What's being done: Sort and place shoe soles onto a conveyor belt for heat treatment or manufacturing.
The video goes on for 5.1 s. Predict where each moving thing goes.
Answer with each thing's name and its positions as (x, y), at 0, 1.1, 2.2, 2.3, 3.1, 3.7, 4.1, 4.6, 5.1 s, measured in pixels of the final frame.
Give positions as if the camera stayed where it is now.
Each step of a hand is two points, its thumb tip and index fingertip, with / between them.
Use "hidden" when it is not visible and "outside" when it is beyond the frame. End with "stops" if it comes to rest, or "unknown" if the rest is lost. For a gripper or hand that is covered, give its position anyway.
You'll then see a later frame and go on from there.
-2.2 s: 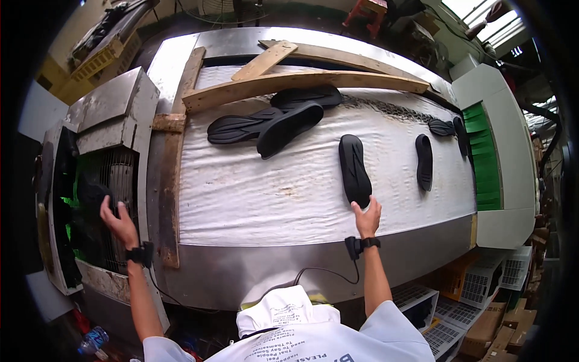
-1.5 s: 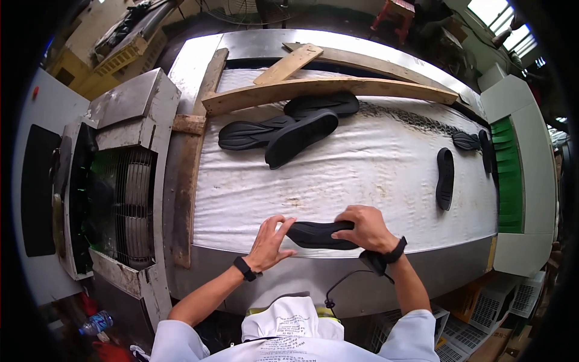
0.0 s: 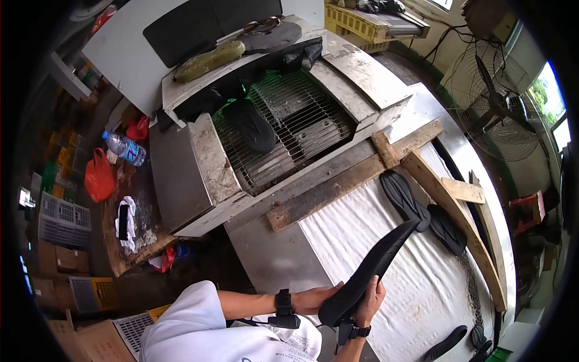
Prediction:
black shoe sole: (366, 273) (265, 87) (265, 87) (265, 87) hidden hidden hidden hidden hidden
black shoe sole: (403, 199) (403, 199) (363, 265) (353, 247) (274, 119) (274, 119) hidden hidden hidden
black shoe sole: (446, 229) (446, 229) (446, 229) (446, 229) (446, 229) (408, 197) (386, 231) (306, 168) (275, 135)
left hand: (337, 282)/(356, 295) (361, 232)/(366, 219) (345, 282)/(348, 252) (344, 274)/(341, 248) (324, 185)/(324, 169) (341, 277)/(346, 268) (358, 275)/(354, 255) (301, 172)/(299, 171) (312, 202)/(316, 189)
right hand: (377, 275)/(364, 274) (347, 292)/(349, 290) (366, 288)/(366, 282) (357, 274)/(363, 265) (347, 292)/(350, 289) (434, 214)/(445, 219) (402, 256)/(398, 258) (338, 293)/(343, 287) (389, 331)/(394, 333)

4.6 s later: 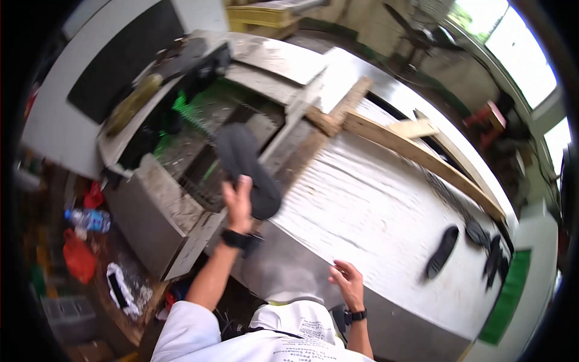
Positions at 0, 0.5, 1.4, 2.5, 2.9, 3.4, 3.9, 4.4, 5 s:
black shoe sole: (247, 170) (206, 153) hidden hidden hidden hidden hidden hidden hidden
black shoe sole: (441, 252) (441, 252) (425, 303) hidden hidden hidden hidden hidden hidden
black shoe sole: (476, 233) (476, 233) (476, 233) (476, 233) (476, 233) (469, 219) (472, 231) (428, 313) (287, 213)
left hand: (244, 176)/(242, 176) (267, 199)/(266, 185) (396, 312)/(410, 281) (293, 203)/(294, 191) (417, 237)/(420, 229) (446, 209)/(446, 194) (451, 230)/(448, 222) (417, 294)/(415, 275) (274, 227)/(278, 223)
right hand: (333, 270)/(335, 262) (402, 281)/(407, 280) (445, 296)/(444, 296) (396, 294)/(398, 292) (417, 303)/(417, 301) (423, 307)/(423, 306) (426, 305)/(426, 303) (404, 318)/(409, 305) (338, 287)/(342, 277)

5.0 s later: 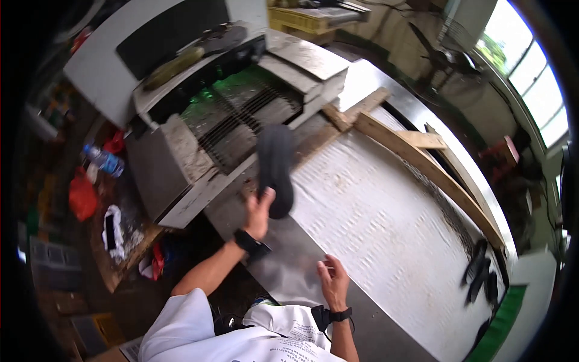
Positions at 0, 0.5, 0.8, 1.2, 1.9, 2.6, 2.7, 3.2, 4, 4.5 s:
black shoe sole: (276, 170) (208, 115) hidden hidden hidden hidden hidden hidden hidden hidden
black shoe sole: (474, 262) (474, 262) (474, 262) (474, 262) (432, 284) (390, 278) (382, 277) (318, 264) (236, 184) (216, 129)
black shoe sole: (479, 280) (479, 280) (479, 280) (479, 280) (479, 280) (430, 276) (420, 275) (371, 234) (361, 242) (327, 238)
left hand: (263, 190)/(269, 190) (239, 139)/(230, 132) (332, 247)/(336, 239) (384, 300)/(386, 296) (410, 287)/(425, 279) (396, 294)/(389, 281) (389, 295)/(382, 281) (325, 286)/(313, 271) (231, 185)/(222, 175) (211, 124)/(196, 124)
right hand: (316, 263)/(321, 256) (346, 292)/(349, 292) (415, 300)/(415, 300) (451, 265)/(444, 269) (447, 298)/(442, 298) (431, 301)/(426, 301) (419, 315)/(421, 310) (406, 282)/(411, 271) (386, 278)/(390, 267) (354, 271)/(362, 264)

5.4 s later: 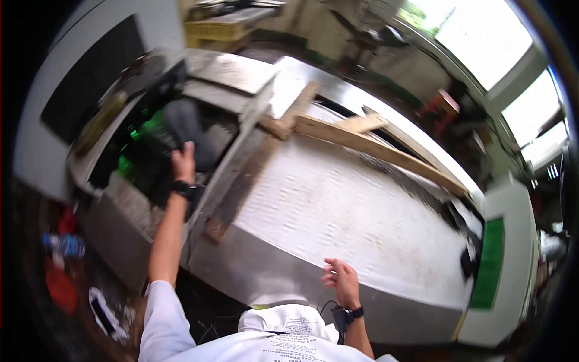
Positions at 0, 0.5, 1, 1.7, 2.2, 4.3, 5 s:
black shoe sole: (454, 215) (454, 215) (454, 215) (454, 215) (454, 215) (409, 274) (381, 286)
black shoe sole: (467, 262) (467, 262) (467, 262) (467, 262) (467, 262) (440, 298) (413, 310)
left hand: (178, 145)/(177, 152) (245, 212)/(245, 203) (353, 295)/(355, 290) (392, 285)/(391, 281) (396, 281)/(395, 277) (428, 292)/(422, 285) (395, 317)/(388, 308)
right hand: (331, 259)/(321, 260) (346, 282)/(340, 283) (377, 292)/(373, 291) (432, 245)/(430, 245) (440, 218)/(440, 219) (444, 312)/(432, 302) (425, 313)/(417, 304)

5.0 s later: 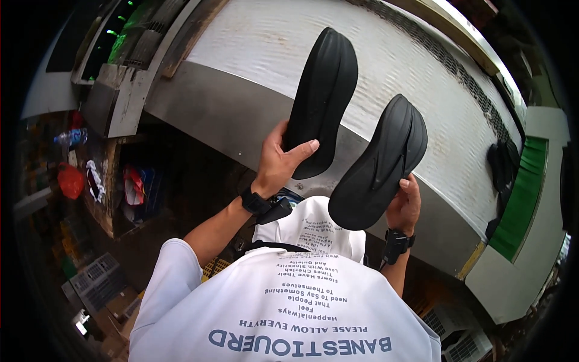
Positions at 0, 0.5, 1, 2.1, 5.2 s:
black shoe sole: (321, 101) (165, 105) (132, 71) (109, 49) hidden
black shoe sole: (380, 163) (305, 127) (242, 95) (169, 41) hidden
left hand: (317, 143)/(312, 126) (180, 126)/(177, 114) (138, 77)/(139, 74) (170, 61)/(185, 52) (290, 134)/(296, 122)
right hand: (405, 181)/(393, 159) (341, 130)/(323, 123) (273, 90)/(263, 90) (192, 38)/(199, 36) (306, 158)/(310, 158)

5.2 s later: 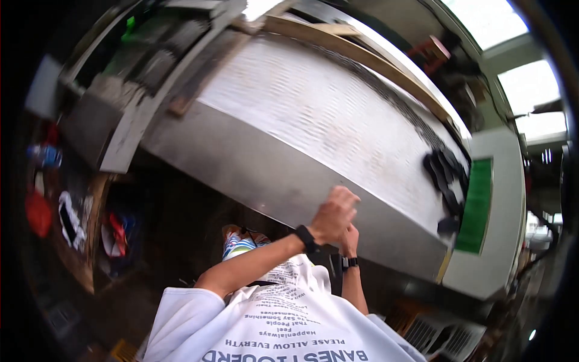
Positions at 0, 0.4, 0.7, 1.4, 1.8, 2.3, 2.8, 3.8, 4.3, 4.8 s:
black shoe sole: (434, 174) (434, 174) (434, 174) (434, 174) (434, 174) (434, 174) (434, 174) (428, 180) (400, 169) (395, 169)
black shoe sole: (444, 167) (444, 167) (444, 167) (444, 167) (444, 167) (444, 167) (444, 167) (444, 167) (444, 167) (430, 155)
left hand: (353, 210)/(357, 200) (320, 166)/(321, 157) (312, 161)/(313, 153) (310, 159)/(312, 153) (339, 163)/(338, 157) (360, 173)/(358, 167) (339, 150)/(337, 145) (404, 189)/(411, 170) (396, 184)/(392, 173) (393, 183)/(388, 172)
right hand: (338, 222)/(338, 221) (414, 222)/(409, 214) (437, 244)/(432, 234) (454, 285)/(462, 262) (474, 247)/(477, 234) (453, 202)/(455, 199) (428, 205)/(429, 204) (430, 192)/(430, 190) (432, 171)/(442, 168) (432, 165)/(430, 167)

